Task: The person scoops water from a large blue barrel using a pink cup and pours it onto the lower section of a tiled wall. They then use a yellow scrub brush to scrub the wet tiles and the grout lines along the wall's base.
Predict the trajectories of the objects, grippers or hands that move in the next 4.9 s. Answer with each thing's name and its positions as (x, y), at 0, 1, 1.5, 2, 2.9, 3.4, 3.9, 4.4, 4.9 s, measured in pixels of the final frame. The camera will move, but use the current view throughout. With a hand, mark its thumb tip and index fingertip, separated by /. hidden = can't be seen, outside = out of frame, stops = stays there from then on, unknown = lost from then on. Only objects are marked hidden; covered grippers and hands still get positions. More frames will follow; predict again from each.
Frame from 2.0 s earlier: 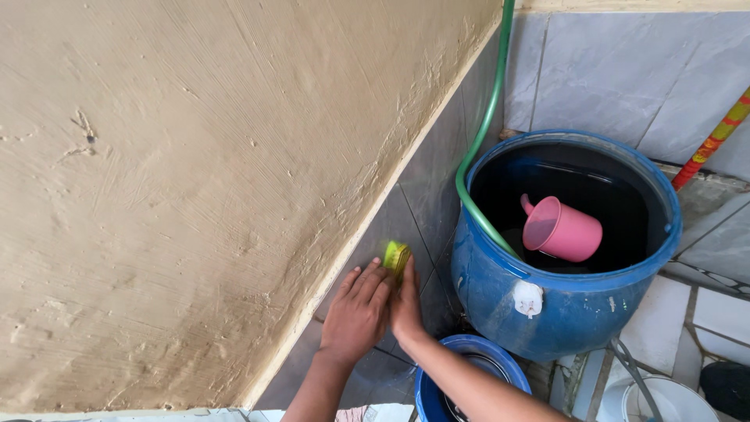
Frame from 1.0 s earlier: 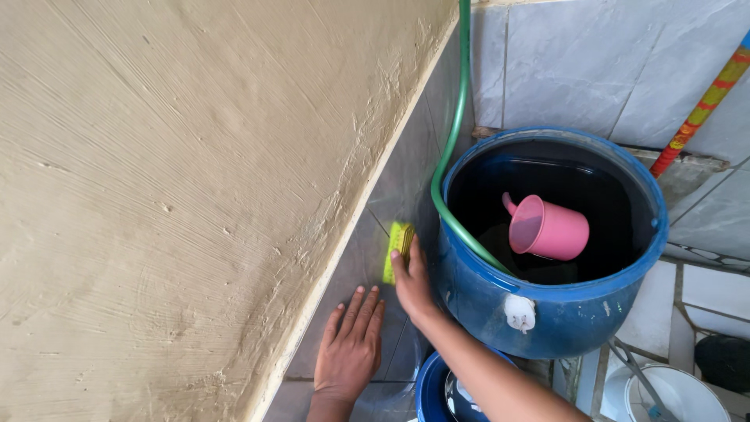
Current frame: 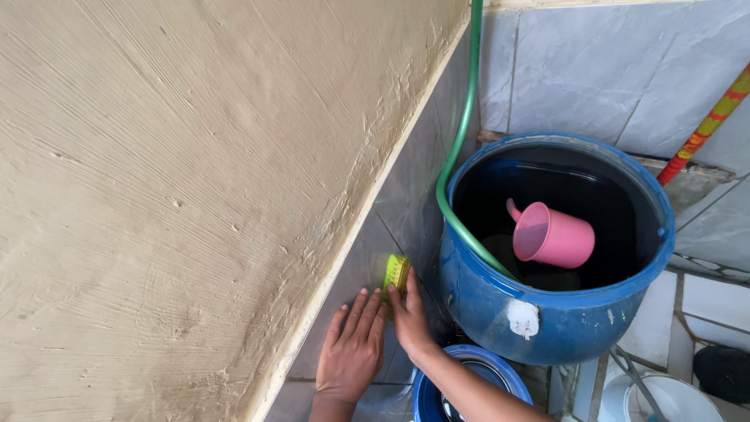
yellow scrub brush: (395, 282) (401, 293) (411, 283) (415, 276) (402, 293) (394, 311) (388, 330) (381, 340) (373, 350)
left hand: (375, 330)/(379, 301) (375, 331)/(379, 303) (374, 331)/(376, 305) (375, 328)/(377, 303) (376, 331)/(378, 307) (375, 335)/(375, 310) (377, 353)/(380, 321) (341, 390)/(352, 359) (339, 399)/(348, 369)
right hand: (390, 284)/(408, 262) (399, 289)/(410, 271) (410, 278)/(420, 267) (417, 272)/(422, 265) (401, 295)/(409, 282) (392, 312)/(404, 299) (384, 340)/(395, 322) (379, 346)/(393, 327) (370, 357)/(383, 332)

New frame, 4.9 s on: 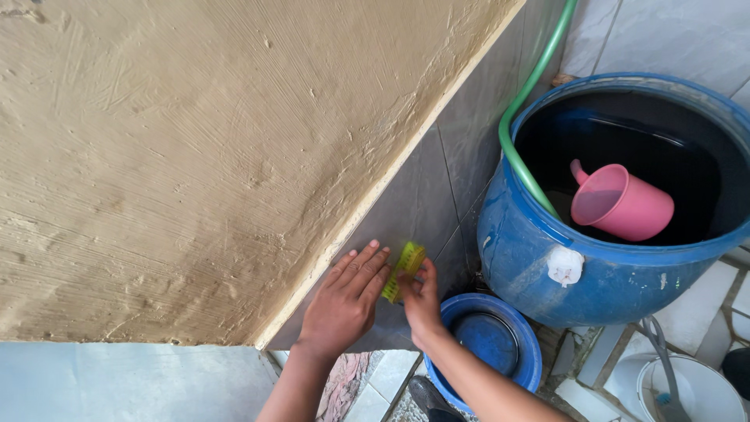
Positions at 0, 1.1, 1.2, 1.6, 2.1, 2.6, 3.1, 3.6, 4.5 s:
yellow scrub brush: (403, 272) (390, 295) (388, 306) (390, 304) (388, 319) (388, 329) (391, 336) (394, 338) (424, 302)
left hand: (373, 288)/(386, 264) (374, 297)/(388, 269) (376, 296)/(389, 269) (377, 299)/(386, 271) (379, 306)/(385, 280) (384, 303)/(390, 280) (378, 306)/(387, 283) (377, 305)/(385, 283) (380, 300)/(391, 279)
right hand: (400, 276)/(415, 259) (380, 307)/(402, 276) (381, 313)/(400, 285) (381, 317)/(403, 290) (382, 326)/(403, 303) (384, 333)/(407, 316) (389, 340)/(409, 323) (392, 341)/(409, 326) (422, 305)/(434, 292)

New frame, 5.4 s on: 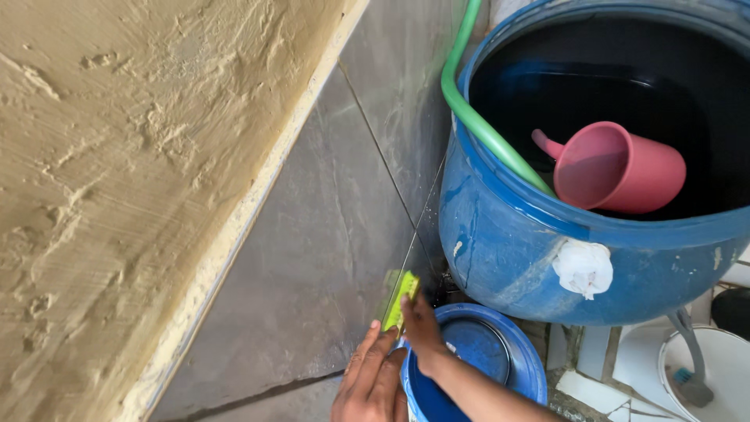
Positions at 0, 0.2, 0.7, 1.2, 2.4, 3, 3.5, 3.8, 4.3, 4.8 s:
yellow scrub brush: (401, 302) (420, 244) (417, 240) (417, 258) (386, 351) (375, 321) (352, 353) (345, 410) outside outside
left hand: (395, 377)/(399, 352) (404, 365)/(409, 342) (413, 348)/(419, 330) (406, 350)/(411, 330) outside outside outside outside outside outside
right hand: (403, 300)/(402, 289) (424, 239)/(424, 227) (422, 232)/(426, 227) (417, 260)/(432, 240) (385, 360)/(401, 331) (378, 349)/(399, 307) (354, 395)/(379, 340) outside/(370, 380) outside outside

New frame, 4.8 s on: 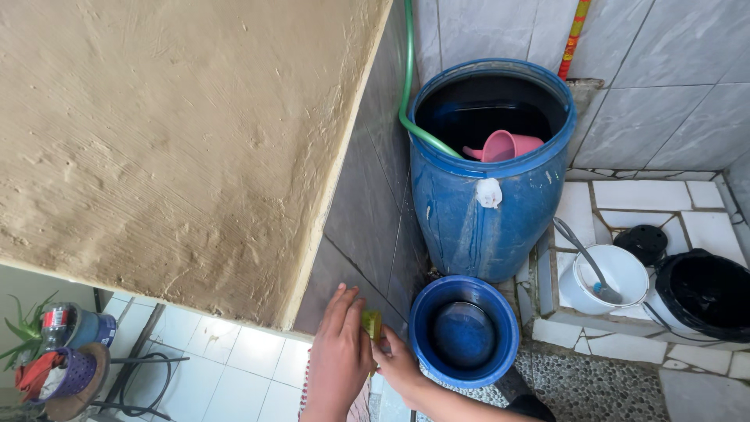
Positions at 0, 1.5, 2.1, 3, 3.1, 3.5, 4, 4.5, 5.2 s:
yellow scrub brush: (371, 332) (396, 340) (404, 319) (406, 312) (405, 293) (406, 298) (401, 278) (396, 255) (398, 223)
left hand: (360, 329)/(360, 301) (378, 310)/(376, 290) (390, 308)/(392, 291) (397, 313)/(400, 301) (398, 315)/(401, 304) (402, 310)/(406, 305) (404, 297)/(407, 288) (408, 283)/(410, 275) (409, 273)/(411, 265)
right hand: (371, 345)/(373, 328) (397, 337)/(399, 331) (404, 316)/(400, 313) (407, 309)/(404, 307) (409, 292)/(408, 289) (409, 295)/(408, 294) (405, 275)/(403, 275) (402, 250)/(399, 250) (405, 220)/(406, 222)

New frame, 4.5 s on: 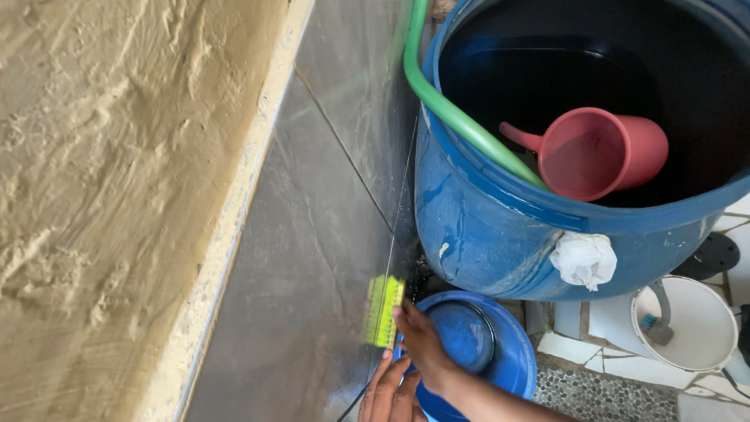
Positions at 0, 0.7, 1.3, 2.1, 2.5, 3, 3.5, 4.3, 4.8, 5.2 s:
yellow scrub brush: (386, 312) (391, 263) (374, 242) (372, 170) (343, 190) (328, 216) (318, 251) (300, 376) (303, 338) (354, 169)
left hand: (406, 391)/(410, 376) (411, 386)/(416, 373) (402, 393)/(414, 366) outside outside outside outside outside outside outside/(371, 401)
right hand: (395, 309)/(389, 297) (404, 264)/(403, 255) (376, 257)/(390, 222) (369, 183)/(387, 145) (346, 214)/(375, 151) (330, 248)/(365, 164) (323, 287)/(363, 191) outside/(347, 327) (306, 406)/(325, 287) (355, 189)/(383, 135)

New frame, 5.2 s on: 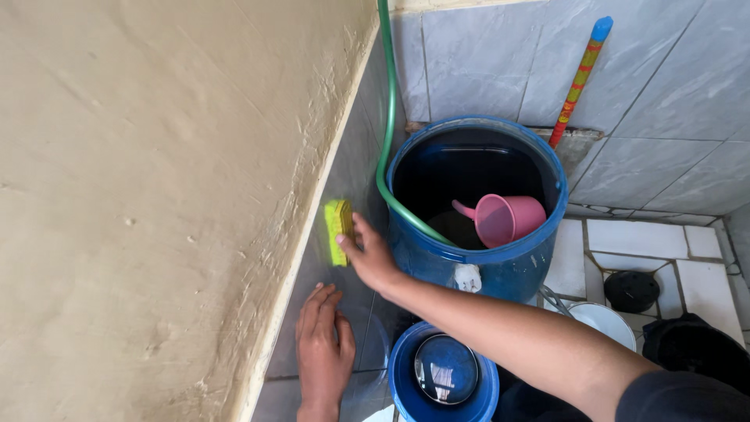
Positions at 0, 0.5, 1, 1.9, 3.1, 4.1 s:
yellow scrub brush: (340, 231) (347, 195) (356, 164) (371, 134) (356, 204) (373, 238)
left hand: (335, 315)/(336, 294) (349, 221)/(351, 202) (355, 199)/(359, 184) (355, 199)/(358, 193) stops
right hand: (339, 239)/(353, 215) (348, 203)/(362, 181) (355, 166)/(367, 155) (369, 124)/(368, 137) (359, 217)/(357, 201) (374, 231)/(376, 230)

